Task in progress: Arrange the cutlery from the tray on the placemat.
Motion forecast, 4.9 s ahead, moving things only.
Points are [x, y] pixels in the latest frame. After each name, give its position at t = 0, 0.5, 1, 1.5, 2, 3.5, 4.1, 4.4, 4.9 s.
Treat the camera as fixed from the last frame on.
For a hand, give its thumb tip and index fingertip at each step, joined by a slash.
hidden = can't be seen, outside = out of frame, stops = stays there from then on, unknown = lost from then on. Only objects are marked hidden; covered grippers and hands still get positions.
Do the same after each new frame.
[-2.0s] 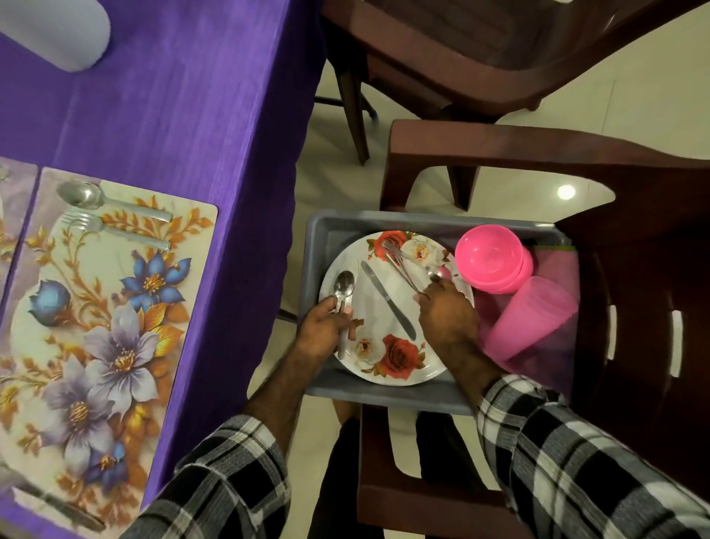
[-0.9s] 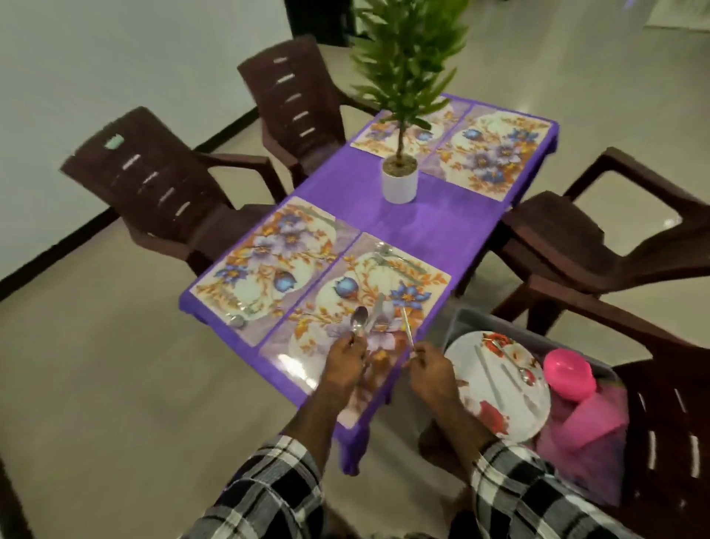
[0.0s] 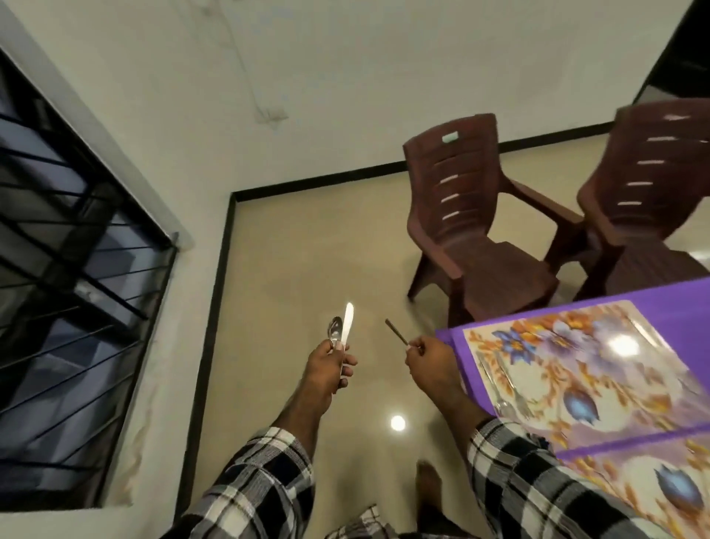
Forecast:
steel spoon: [335, 335] [297, 250] [302, 180] [341, 123] [389, 100] [621, 75] outside outside outside
steel table knife: [346, 327] [308, 246] [312, 178] [360, 137] [396, 106] [603, 95] outside outside outside
steel fork: [399, 336] [342, 251] [332, 193] [369, 119] [410, 102] [628, 80] outside outside outside
left hand: [339, 348]/[348, 353] [302, 259]/[306, 266] [305, 188]/[304, 191] [341, 128]/[340, 133] [388, 99]/[383, 108] [612, 76]/[609, 80] outside outside outside
right hand: [409, 349]/[410, 354] [351, 251]/[351, 255] [337, 190]/[338, 187] [364, 116]/[362, 123] [406, 102]/[404, 102] [630, 76]/[621, 80] outside outside outside

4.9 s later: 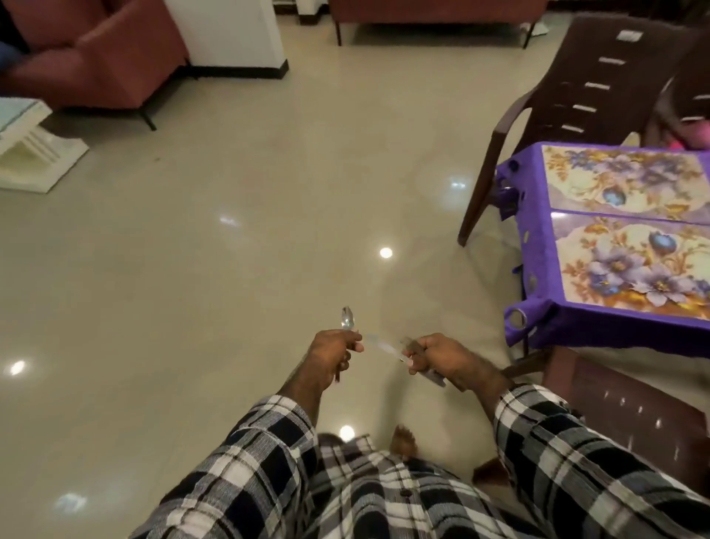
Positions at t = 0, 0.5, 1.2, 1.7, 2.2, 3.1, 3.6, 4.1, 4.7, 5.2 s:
steel spoon: [347, 325] [430, 206] [570, 203] [577, 221] [616, 204] outside outside outside outside outside
steel table knife: [404, 358] [463, 243] [566, 246] [563, 252] [564, 259] stops
steel fork: [423, 356] [481, 254] [590, 275] [584, 281] [639, 269] [692, 265] outside outside stops
left hand: [355, 339]/[358, 343] [434, 216]/[431, 221] [556, 217]/[555, 217] [563, 228]/[561, 226] [596, 213]/[596, 211] [691, 227]/[692, 226] outside/[702, 246] outside outside outside
right hand: [412, 367]/[408, 364] [467, 249]/[466, 251] [571, 267]/[576, 265] [569, 270]/[574, 271] [644, 257]/[626, 264] [701, 277]/[706, 270] outside outside outside outside

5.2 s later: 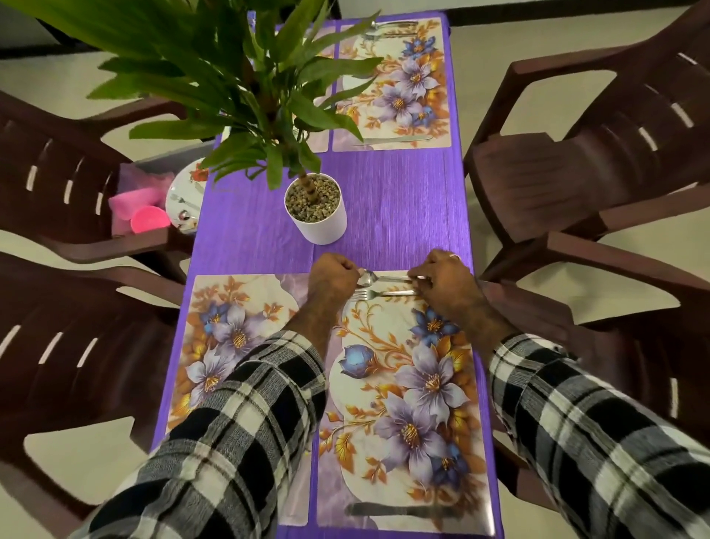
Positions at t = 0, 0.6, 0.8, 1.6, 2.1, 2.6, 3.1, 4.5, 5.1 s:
left hand: [357, 267]/[356, 272] [340, 285]/[333, 293] [318, 335]/[311, 340] outside outside outside outside outside outside
right hand: [416, 280]/[410, 275] [428, 299]/[417, 288] [399, 348]/[390, 339] outside outside outside outside outside [62, 5]/[87, 2]

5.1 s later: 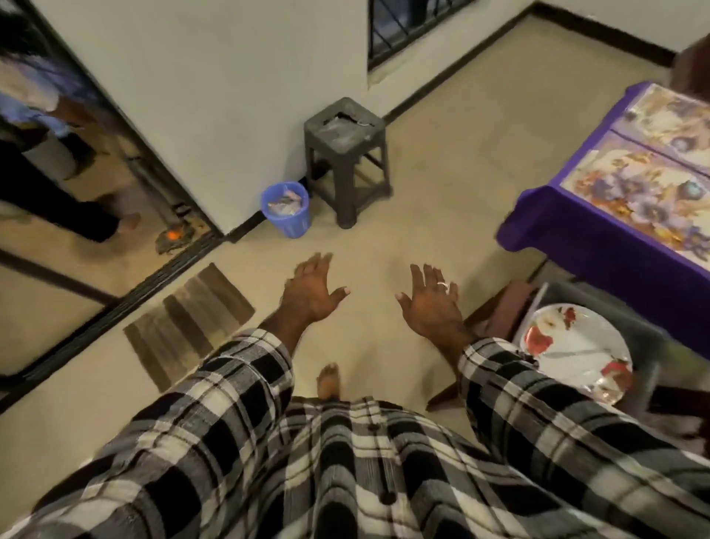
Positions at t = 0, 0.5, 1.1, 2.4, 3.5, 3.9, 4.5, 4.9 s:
steel table knife: [577, 352] [577, 352] [577, 352] [577, 352] [568, 353] [570, 352] [603, 329] [575, 321]
steel spoon: [596, 388] [596, 388] [596, 388] [596, 388] [601, 386] [577, 382] [573, 357] [512, 347]
steel fork: [575, 379] [575, 379] [575, 379] [575, 379] [578, 392] [567, 387] [563, 366] [519, 352]
left hand: [347, 288]/[326, 254] [459, 209]/[457, 181] [581, 206]/[600, 197] [587, 322]/[593, 328] [574, 341]/[578, 352] [572, 339]/[577, 349] [595, 318]/[598, 327] [560, 305]/[561, 309]
right hand: [401, 293]/[416, 267] [490, 239]/[515, 230] [592, 258]/[626, 265] [575, 358]/[573, 369] [586, 386]/[596, 401] [569, 380]/[561, 389] [564, 344]/[551, 345] [508, 336]/[498, 333]

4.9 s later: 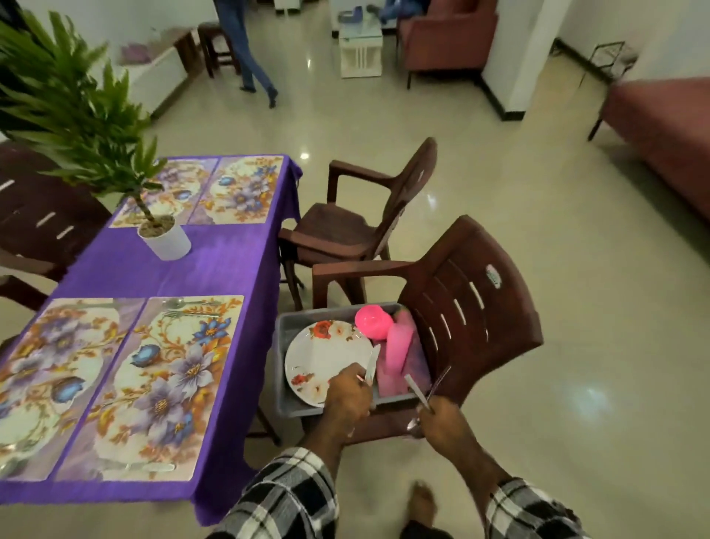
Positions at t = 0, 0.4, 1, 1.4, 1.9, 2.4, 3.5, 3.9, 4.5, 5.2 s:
steel table knife: [369, 372] [492, 385] [618, 338] [607, 250] [563, 181] [491, 135] [329, 98] [266, 109] [222, 150] [227, 210]
steel spoon: [426, 402] [560, 390] [706, 348] [676, 256] [594, 163] [503, 118] [331, 83] [264, 97] [190, 142] [186, 209]
steel fork: [420, 396] [565, 395] outside [684, 255] [608, 168] [517, 121] [344, 80] [279, 91] [201, 133] hidden
left hand: [359, 391]/[366, 387] [484, 387]/[497, 383] [615, 329]/[617, 333] [597, 262]/[602, 262] [557, 193]/[555, 190] [488, 142]/[486, 144] [327, 106]/[327, 111] [264, 122]/[263, 118] [242, 158]/[241, 153] [252, 211]/[253, 211]
right hand: [421, 412]/[423, 422] [556, 408]/[562, 422] [700, 371]/[697, 378] [669, 278]/[661, 275] [581, 170]/[590, 180] [499, 131]/[502, 134] [336, 90]/[335, 91] [273, 102]/[273, 103] [204, 148]/[206, 140] [203, 204]/[204, 210]

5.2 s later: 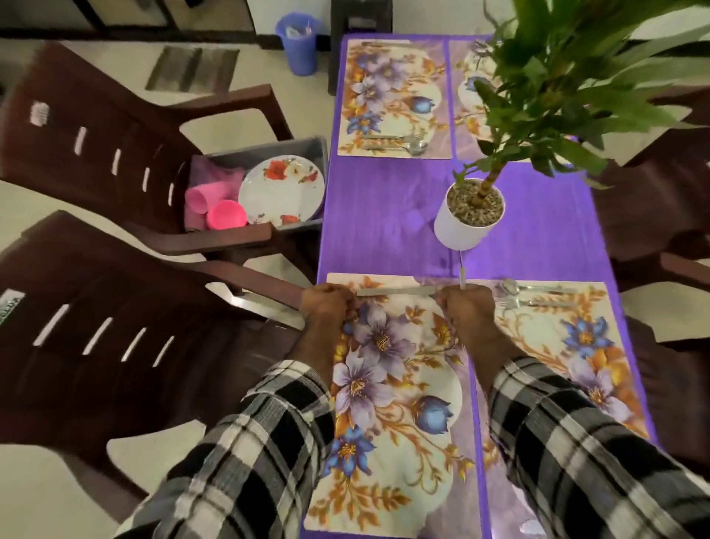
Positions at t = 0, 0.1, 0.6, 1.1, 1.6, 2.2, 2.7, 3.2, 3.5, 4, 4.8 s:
steel spoon: [461, 278] [463, 278] [453, 326] [481, 453] [424, 531] [398, 515] [401, 524] outside stops
steel fork: hidden hidden hidden [509, 486] outside [453, 495] [456, 501] [395, 509] [389, 506] [389, 491] outside
left hand: [350, 295]/[350, 296] [352, 295]/[350, 296] [370, 311]/[368, 305] [397, 415]/[399, 416] [398, 525]/[392, 508] [350, 521]/[344, 517] [347, 509]/[339, 515] [375, 510]/[372, 505] [366, 499]/[363, 497] [350, 477]/[345, 482] outside
right hand: [440, 302]/[442, 304] [440, 300]/[442, 304] [449, 320]/[437, 321] [484, 444]/[475, 449] outside [435, 522]/[443, 525] [440, 499]/[453, 489] [417, 510]/[417, 499] [411, 510]/[409, 509] [427, 502]/[430, 494] [405, 533]/[404, 520]

